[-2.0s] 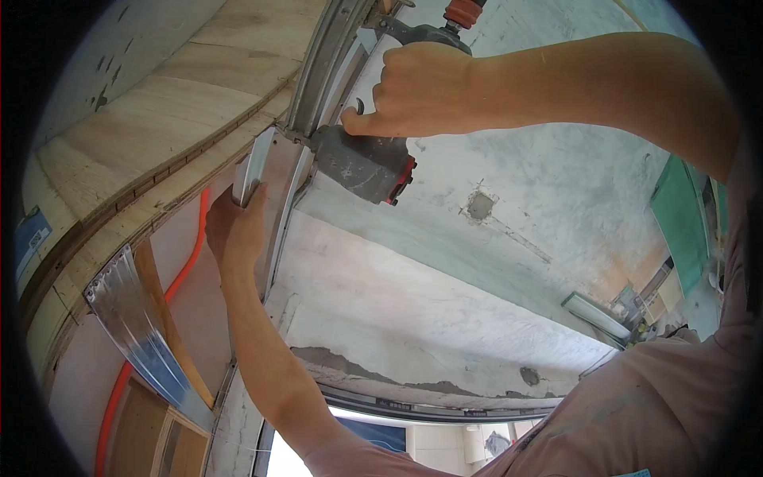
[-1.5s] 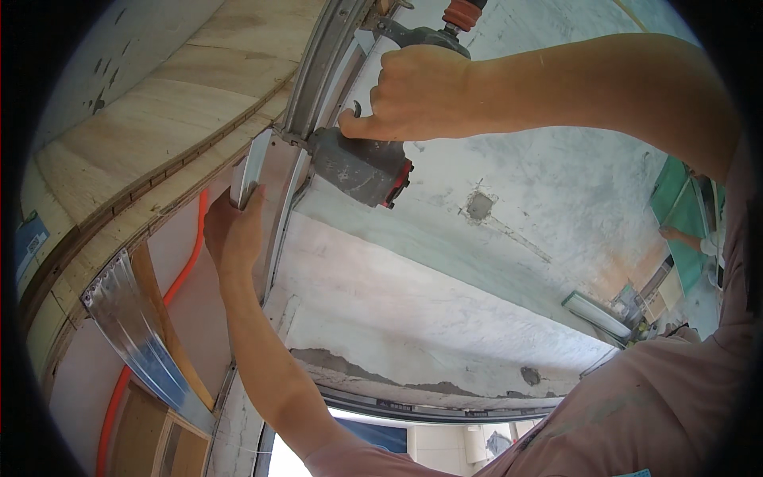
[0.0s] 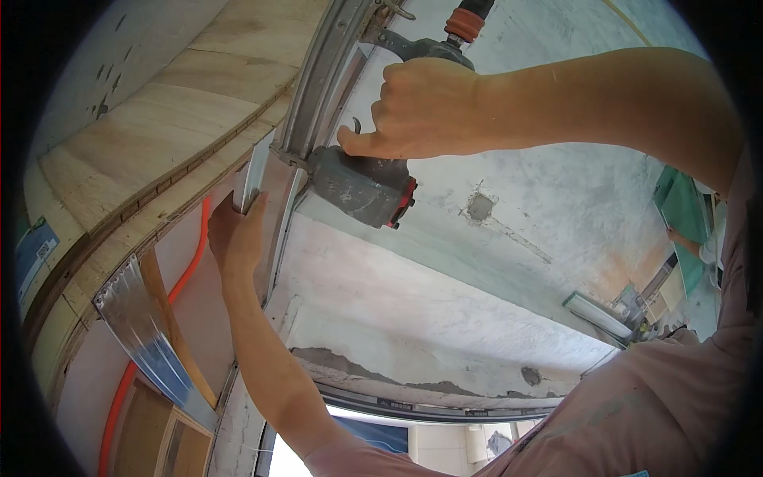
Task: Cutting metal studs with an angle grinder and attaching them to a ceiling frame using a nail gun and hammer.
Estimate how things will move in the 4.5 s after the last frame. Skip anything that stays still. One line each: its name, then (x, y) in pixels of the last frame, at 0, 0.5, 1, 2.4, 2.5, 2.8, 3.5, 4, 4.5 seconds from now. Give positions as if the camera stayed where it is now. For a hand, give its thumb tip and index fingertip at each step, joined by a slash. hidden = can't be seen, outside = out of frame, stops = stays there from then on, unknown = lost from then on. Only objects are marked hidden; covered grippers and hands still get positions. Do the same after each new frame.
gray pneumatic nail gun: (355, 166) (344, 169) (363, 181) (353, 154) (353, 154) (353, 156) (347, 170) stops
left hand: (264, 194)/(251, 203) (262, 200)/(247, 208) (263, 198)/(250, 205) (263, 198)/(249, 205) (262, 198)/(249, 205) (262, 198)/(248, 205) (261, 206)/(244, 217) stops

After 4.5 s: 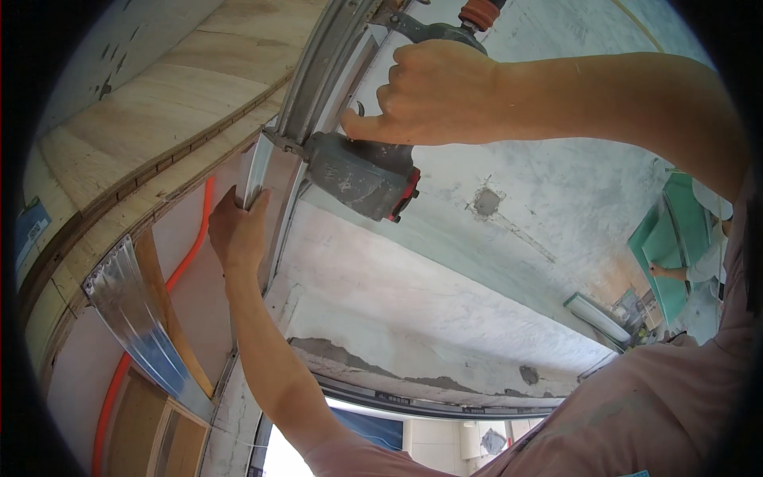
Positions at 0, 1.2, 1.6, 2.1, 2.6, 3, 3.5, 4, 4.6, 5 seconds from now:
gray pneumatic nail gun: (358, 155) (367, 151) (378, 141) (392, 145) (384, 125) (523, 274) (594, 331) (649, 330) (669, 335) (665, 380)
silver metal stud: (253, 175) (261, 173) (264, 169) (265, 167) (266, 153) (224, 231) (146, 296) stops
left hand: (265, 193)/(248, 204) (265, 195)/(248, 205) (266, 194)/(249, 205) (265, 194)/(249, 205) (267, 192)/(250, 196) (249, 247)/(233, 247) (570, 388)/(566, 387) (587, 428)/(587, 428) (688, 399)/(691, 404) (685, 391)/(687, 393)
right hand: (408, 106)/(361, 109) (412, 109)/(371, 112) (425, 105)/(384, 109) (421, 96)/(382, 104) (397, 85)/(352, 95) (550, 263)/(521, 234) (616, 331)/(606, 317) (669, 330)/(660, 323) (701, 338)/(695, 346) (692, 356)/(688, 360)

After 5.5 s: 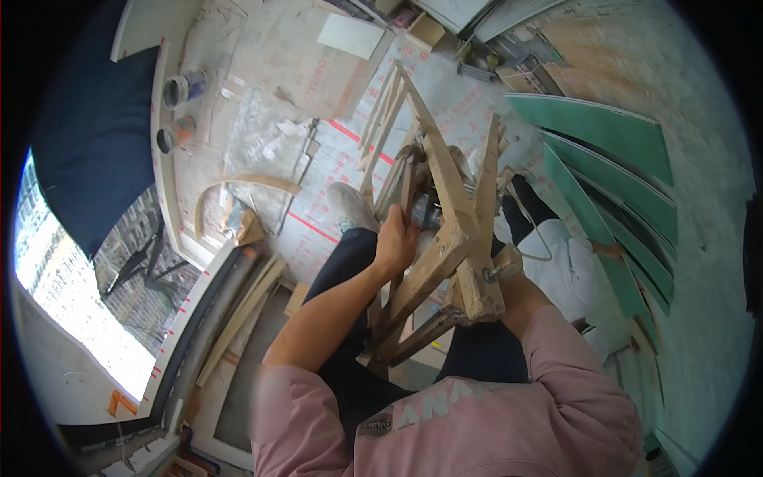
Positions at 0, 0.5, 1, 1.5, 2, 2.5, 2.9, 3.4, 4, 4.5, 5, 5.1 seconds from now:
claw hammer with wooden handle: (408, 193) (239, 137) hidden hidden hidden hidden hidden hidden hidden hidden hidden hidden
left hand: (413, 223)/(400, 218) (301, 168)/(277, 183) unknown
right hand: (465, 254)/(464, 245) (535, 237)/(539, 219) unknown

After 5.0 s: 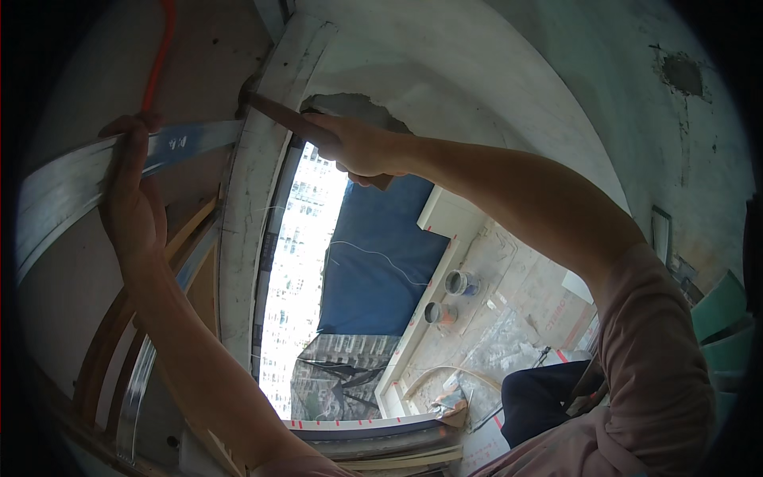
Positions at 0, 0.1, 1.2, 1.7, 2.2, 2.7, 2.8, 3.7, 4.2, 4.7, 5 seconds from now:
claw hammer with wooden handle: (304, 128) (306, 126) (281, 103) (284, 100) (327, 119) (275, 190) (267, 193) (274, 196) (350, 189) (473, 215) (427, 217)
silver metal stud: (151, 149) (150, 153) (148, 153) (133, 158) (127, 157) hidden hidden hidden hidden hidden hidden
left hand: (135, 135)/(138, 117) (135, 137)/(136, 120) (132, 140)/(140, 123) (145, 139)/(144, 122) (146, 134)/(150, 115) (130, 125)/(137, 96) (123, 122)/(133, 91) (128, 123)/(140, 91) (149, 156)/(132, 135) (484, 249)/(475, 240) (405, 184)/(386, 186)
right hand: (321, 153)/(305, 124) (323, 151)/(307, 122) (323, 106)/(293, 99) (332, 104)/(293, 105) (376, 155)/(344, 124) (330, 212)/(301, 190) (328, 210)/(298, 190) (326, 204)/(295, 192) (370, 214)/(362, 196) (489, 242)/(429, 203) (519, 334)/(422, 217)

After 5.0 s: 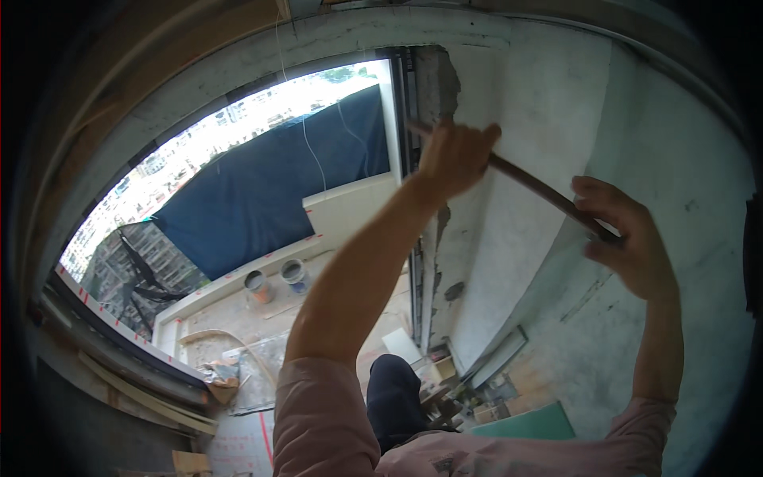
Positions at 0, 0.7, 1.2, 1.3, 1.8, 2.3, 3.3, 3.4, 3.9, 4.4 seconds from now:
claw hammer with wooden handle: (531, 182) (450, 19) (415, 29) (411, 29) (410, 22) outside (536, 348) (535, 359) (554, 361) (740, 183)
left hand: (485, 156)/(481, 145) (434, 9)/(430, 5) (418, 18)/(405, 18) (415, 17)/(402, 19) (409, 21)/(404, 16) (402, 1)/outside (523, 351)/(531, 336) (523, 366)/(532, 351) (528, 356)/(552, 325) (602, 9)/outside
right hand: (604, 247)/(588, 181) (487, 56)/(464, 33) (446, 65)/(428, 48) (442, 65)/(422, 46) (443, 51)/(425, 35) (427, 6)/outside (550, 371)/(556, 358) (546, 379)/(556, 361) (557, 361)/(563, 355) (725, 202)/(742, 186)

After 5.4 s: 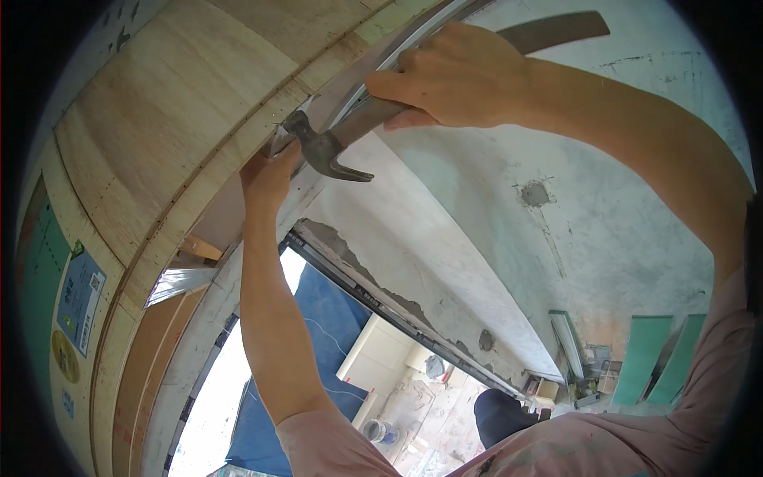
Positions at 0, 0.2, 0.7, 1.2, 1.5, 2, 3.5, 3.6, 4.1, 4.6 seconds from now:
claw hammer with wooden handle: (399, 100) (425, 136) (420, 78) (427, 88) (434, 151) (393, 231) (402, 200) (397, 204) (379, 301) (329, 297)
silver metal stud: (281, 140) (284, 131) (283, 135) (285, 132) (280, 135) (265, 150) (261, 151) (262, 150) (256, 154) (252, 156)
left hand: (297, 141)/(272, 121) (301, 142)/(272, 123) (298, 141)/(265, 124) (297, 140)/(264, 128) (295, 143)/(260, 127) (282, 152)/(269, 153) (275, 154)/(266, 153) (278, 154)/(267, 153) (275, 171)/(269, 162) (263, 183)/(257, 168)
right hand: (403, 138)/(403, 102) (413, 155)/(415, 116) (422, 117)/(418, 80) (424, 106)/(422, 70) (437, 161)/(447, 139) (363, 160)/(358, 180) (358, 124)/(343, 140) (351, 127)/(339, 146) (325, 223)/(315, 245) (289, 214)/(273, 231)

